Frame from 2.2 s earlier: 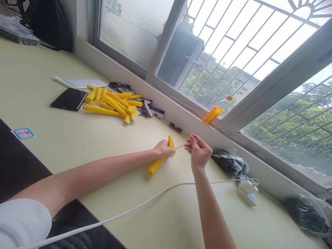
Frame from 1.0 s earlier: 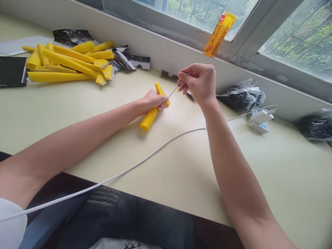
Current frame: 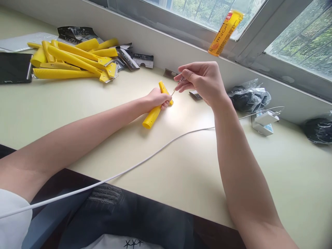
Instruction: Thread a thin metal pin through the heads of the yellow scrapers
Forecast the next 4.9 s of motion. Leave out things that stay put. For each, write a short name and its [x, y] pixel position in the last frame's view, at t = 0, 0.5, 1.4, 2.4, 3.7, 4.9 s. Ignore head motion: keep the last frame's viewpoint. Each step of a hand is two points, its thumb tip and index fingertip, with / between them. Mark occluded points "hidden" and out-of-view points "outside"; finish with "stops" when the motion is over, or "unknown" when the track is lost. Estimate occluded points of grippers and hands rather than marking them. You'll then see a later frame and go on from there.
right hand: [178, 66]/[181, 70] [178, 64]/[180, 68] [178, 71]/[193, 75] [185, 60]/[189, 71] [190, 59]/[191, 70] [187, 61]/[191, 69]

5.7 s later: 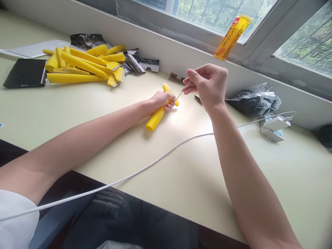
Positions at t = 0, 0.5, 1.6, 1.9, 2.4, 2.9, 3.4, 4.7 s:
thin metal pin tool (small screwdriver): [184, 89] [183, 85] [185, 91] [183, 88] [184, 90] [186, 83] [187, 81] [187, 83]
right hand: [186, 67]/[192, 75] [190, 66]/[185, 72] [187, 69]/[190, 73] [190, 65]/[188, 75] [191, 66]/[189, 72] [190, 68]/[190, 78] [197, 62]/[195, 71] [193, 67]/[191, 75]

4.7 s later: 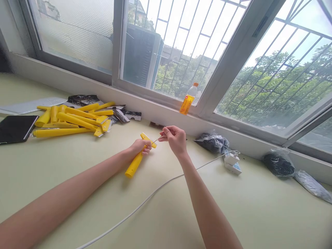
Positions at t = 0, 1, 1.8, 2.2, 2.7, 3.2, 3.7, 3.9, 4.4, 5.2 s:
right hand: [163, 128]/[163, 131] [161, 127]/[161, 130] [163, 128]/[161, 131] [163, 127]/[159, 125] [162, 131]/[161, 139] [167, 134]/[171, 141] [166, 133]/[171, 144] [168, 134]/[172, 144] [170, 134]/[169, 142] [165, 140]/[167, 148]

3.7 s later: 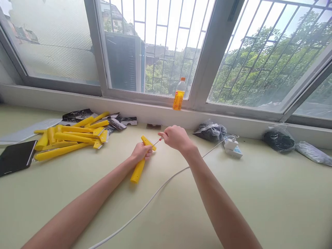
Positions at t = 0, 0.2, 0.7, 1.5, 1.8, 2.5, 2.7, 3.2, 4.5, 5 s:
thin metal pin tool (small screwdriver): [160, 139] [162, 140] [162, 140] [159, 141] [159, 142] [161, 142] [159, 141] [159, 142] [162, 135] [173, 135]
left hand: [153, 150]/[149, 148] [153, 150]/[149, 148] [153, 150]/[149, 148] [152, 149]/[149, 148] [152, 150]/[149, 148] [153, 150]/[149, 148] [152, 149]/[148, 147] [152, 150]/[147, 147] [155, 148]/[154, 146] [157, 149]/[157, 142]
right hand: [162, 133]/[169, 142] [164, 134]/[170, 142] [167, 133]/[168, 141] [162, 140]/[166, 147] [161, 140]/[166, 147] [161, 138]/[163, 144] [160, 141]/[162, 143] [159, 140]/[165, 146] [163, 133]/[169, 137] [176, 134]/[177, 137]

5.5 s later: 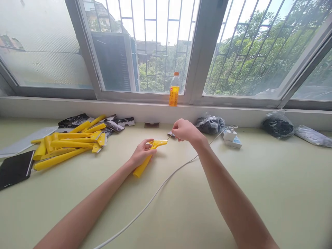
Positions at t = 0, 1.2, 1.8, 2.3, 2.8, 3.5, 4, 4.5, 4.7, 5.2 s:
thin metal pin tool (small screwdriver): [172, 134] [169, 136] [164, 135] stops
left hand: [158, 150]/[155, 141] [157, 150]/[151, 135] [158, 152]/[152, 135] [158, 152]/[154, 137] [157, 151]/[153, 137] [158, 151]/[152, 136] [158, 150]/[151, 137] stops
right hand: [175, 134]/[174, 135] [172, 135]/[174, 139] [166, 134]/[167, 138] [165, 134]/[165, 138] [163, 137]/[163, 139] stops

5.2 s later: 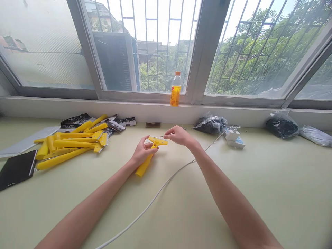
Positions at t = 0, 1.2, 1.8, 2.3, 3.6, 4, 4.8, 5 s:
thin metal pin tool (small screwdriver): [164, 136] [164, 136] [171, 137] [175, 138] [170, 138] [171, 140] [181, 142] [179, 129]
left hand: [158, 149]/[151, 136] [159, 150]/[153, 137] [160, 151]/[154, 136] [158, 152]/[154, 133] [160, 156]/[157, 136] [160, 156]/[158, 137] [159, 154]/[155, 134] [159, 153]/[155, 134]
right hand: [166, 137]/[164, 140] [167, 138]/[164, 140] [172, 140]/[173, 142] [176, 137]/[179, 141] [168, 138]/[172, 143] [172, 140]/[174, 145] [181, 142]/[184, 145] [178, 129]/[181, 135]

